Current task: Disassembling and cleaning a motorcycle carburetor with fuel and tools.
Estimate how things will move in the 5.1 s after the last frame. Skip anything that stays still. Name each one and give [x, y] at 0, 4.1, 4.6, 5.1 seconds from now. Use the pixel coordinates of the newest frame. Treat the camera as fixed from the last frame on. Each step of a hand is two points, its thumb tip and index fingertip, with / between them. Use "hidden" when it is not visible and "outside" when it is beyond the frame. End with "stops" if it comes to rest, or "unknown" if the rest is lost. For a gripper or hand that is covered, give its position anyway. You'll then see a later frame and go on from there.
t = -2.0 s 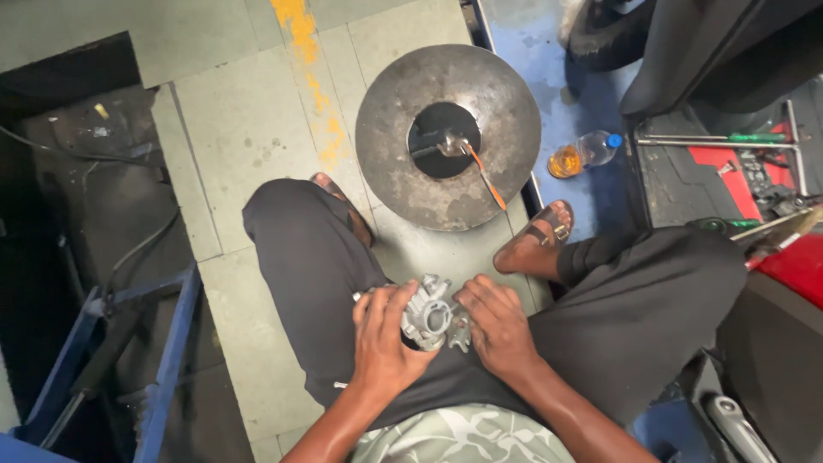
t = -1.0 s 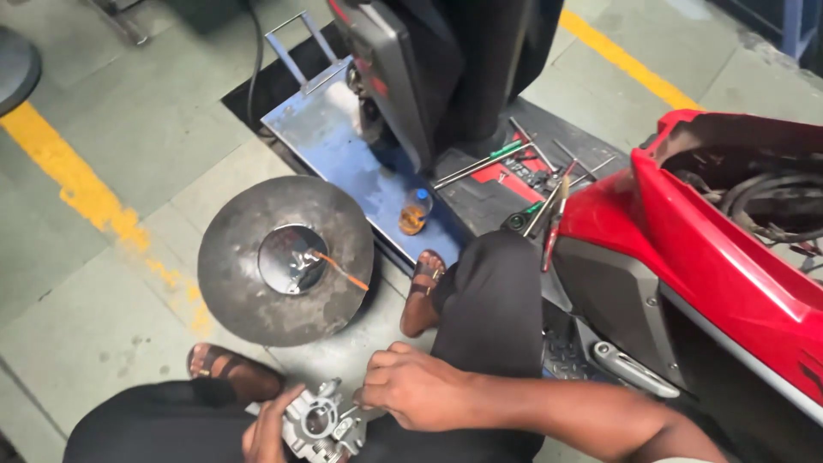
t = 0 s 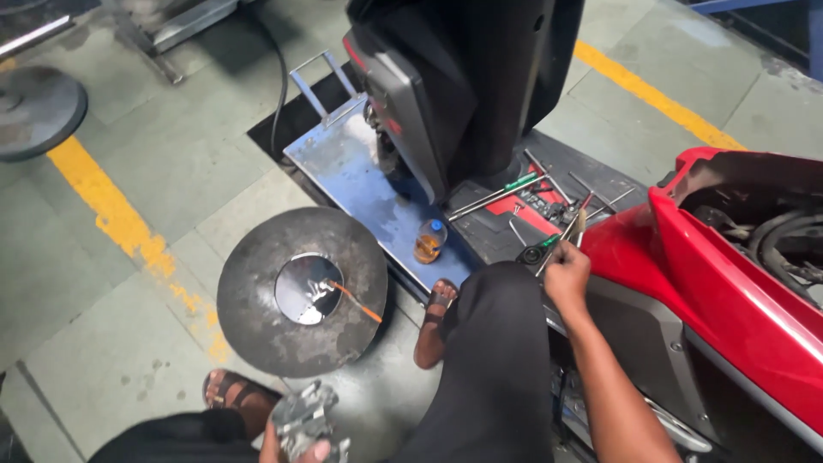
silver carburetor body: [306, 422] [496, 176] stops
right hand: [555, 257]/[553, 260] [562, 173]/[573, 175] [551, 197]/[554, 190] [558, 202]/[553, 197]

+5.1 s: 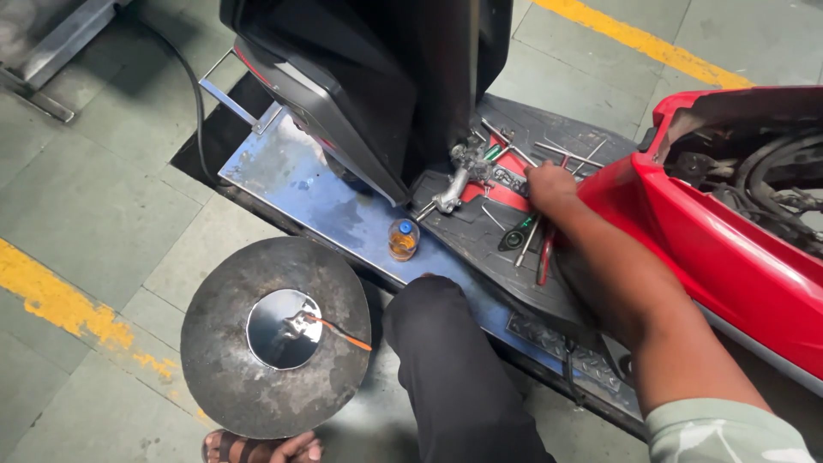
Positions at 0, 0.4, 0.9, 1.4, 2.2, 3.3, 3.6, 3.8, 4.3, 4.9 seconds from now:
small grey metal carburetor cover: hidden hidden hidden hidden hidden [254, 395] [242, 405] [237, 407] [235, 418] [246, 393]
small black carburetor part: hidden [546, 171] hidden hidden hidden [313, 351] [286, 364] [276, 371] [321, 335] hidden
left hand: [314, 439]/[307, 431] [315, 438]/[305, 430] [323, 442]/[316, 432] [327, 444]/[321, 433] [323, 439]/[316, 431] [231, 374]/[246, 372] [216, 387]/[232, 374] [209, 388]/[230, 372] [197, 399]/[236, 365] [230, 370]/[231, 371]
right hand: [537, 182]/[530, 176] [530, 180]/[544, 167] [528, 193]/[548, 188] [546, 179]/[551, 176] [558, 164]/[568, 171] [314, 325]/[301, 341] [295, 329]/[271, 346] [282, 354]/[258, 351] [320, 349]/[310, 334] [345, 309]/[347, 293]

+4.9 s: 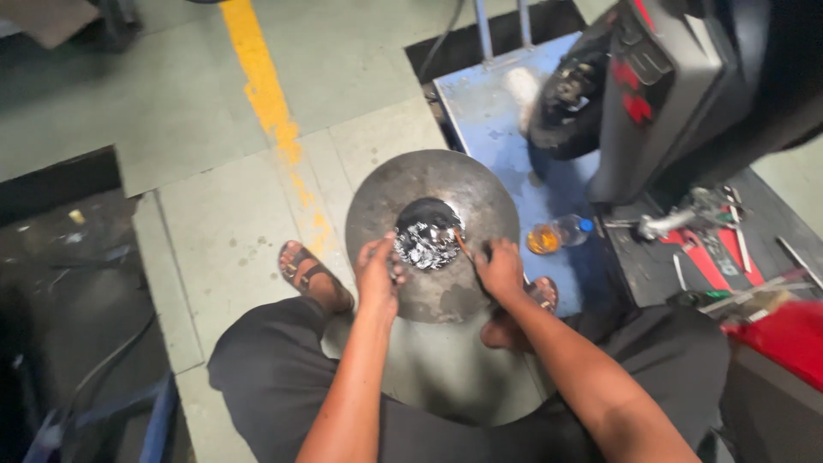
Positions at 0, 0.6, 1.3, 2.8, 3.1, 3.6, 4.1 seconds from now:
plastic fuel bottle with blue cap: [558, 235] [558, 234] [675, 177] [493, 298] [494, 297] [501, 289] [505, 289]
small grey metal carburetor cover: [390, 264] [418, 236] [417, 217] [426, 245] [429, 241] [432, 234] [433, 236]
left hand: [392, 238]/[387, 239] [420, 219]/[420, 212] [418, 215]/[409, 191] [432, 226]/[432, 225] [434, 215]/[438, 217] stops
right hand: [477, 254]/[487, 242] [550, 226]/[580, 233] [708, 170]/[731, 145] [450, 276]/[458, 266] [455, 270]/[467, 256] [463, 261]/[477, 250] [465, 264]/[479, 250]

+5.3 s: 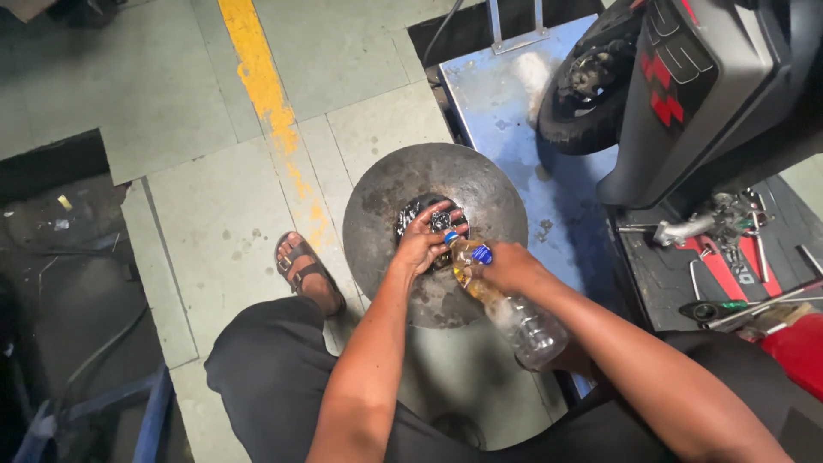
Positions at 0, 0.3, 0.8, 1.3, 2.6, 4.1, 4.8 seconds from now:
left hand: [448, 234]/[447, 205] [439, 209]/[449, 223] [432, 209]/[446, 214] [434, 211]/[450, 212] [436, 211]/[455, 208] [456, 241]/[468, 208] [457, 239]/[469, 207]
right hand: [468, 274]/[480, 250] [469, 268]/[485, 250] [464, 273]/[478, 255] [468, 270]/[486, 255] [476, 272]/[495, 255] [484, 266]/[504, 243] [481, 265]/[501, 242]

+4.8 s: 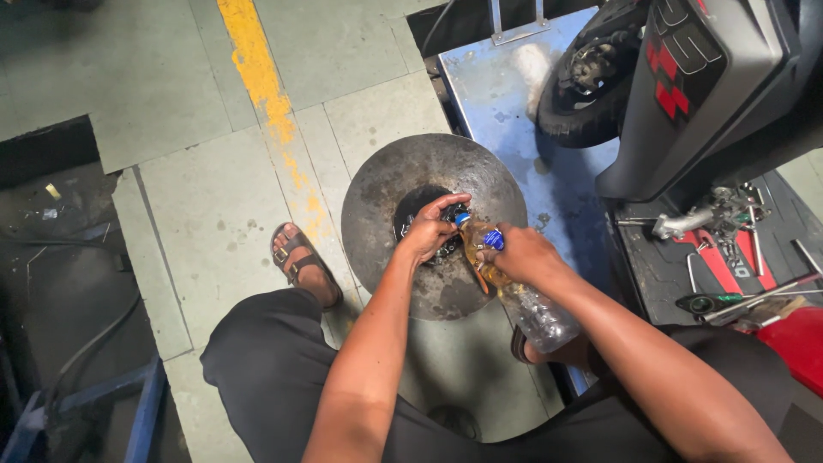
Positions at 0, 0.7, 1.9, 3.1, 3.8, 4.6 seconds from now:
plastic fuel bottle with blue cap: [518, 286] [517, 286] [513, 293] [518, 291] [560, 218] [562, 215]
small grey metal carburetor cover: [450, 213] [446, 220] [443, 214] [444, 220] [444, 215] [406, 222]
left hand: [455, 231]/[467, 198] [442, 210]/[460, 195] [432, 195]/[440, 197] [445, 204]/[452, 199] [452, 185]/[448, 203] [411, 199]/[405, 200]
right hand: [479, 257]/[500, 233] [477, 256]/[498, 234] [474, 262]/[497, 244] [478, 259]/[502, 240] [554, 219]/[584, 187] [553, 241]/[588, 233]

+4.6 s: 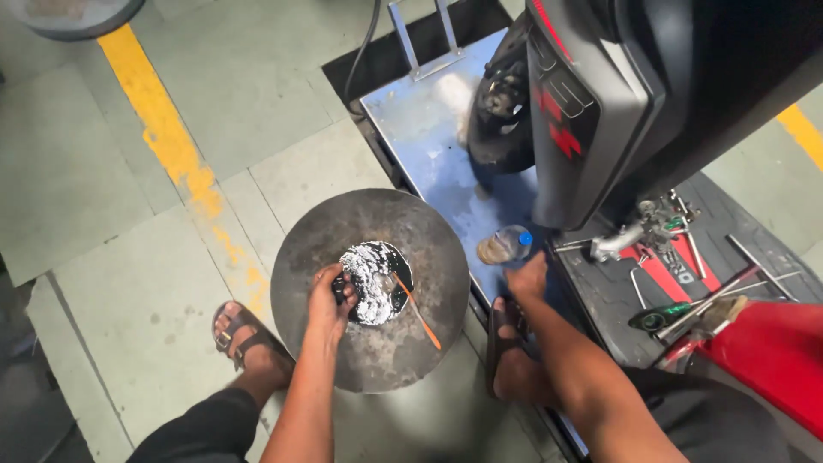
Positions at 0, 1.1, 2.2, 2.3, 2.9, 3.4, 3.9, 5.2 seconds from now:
orange toothbrush: [417, 311] [395, 274] [349, 278] [345, 294] [347, 288] [344, 292] [333, 293] [329, 294]
small grey metal carburetor cover: [341, 288] [347, 274] [354, 264] [353, 259] [349, 260] [336, 260] [334, 257] [335, 272]
left hand: [341, 262]/[336, 263] [339, 254]/[339, 254] [334, 249]/[346, 243] [331, 249]/[341, 243] [328, 248]/[342, 242] [307, 254]/[322, 248] [304, 249]/[320, 249] [305, 250]/[337, 253]
right hand: [505, 268]/[537, 254] [413, 285]/[414, 271] [371, 299]/[367, 283] [369, 307]/[364, 287] [371, 304]/[364, 283] [370, 319]/[363, 290] [363, 318]/[353, 293] [364, 318]/[348, 293]

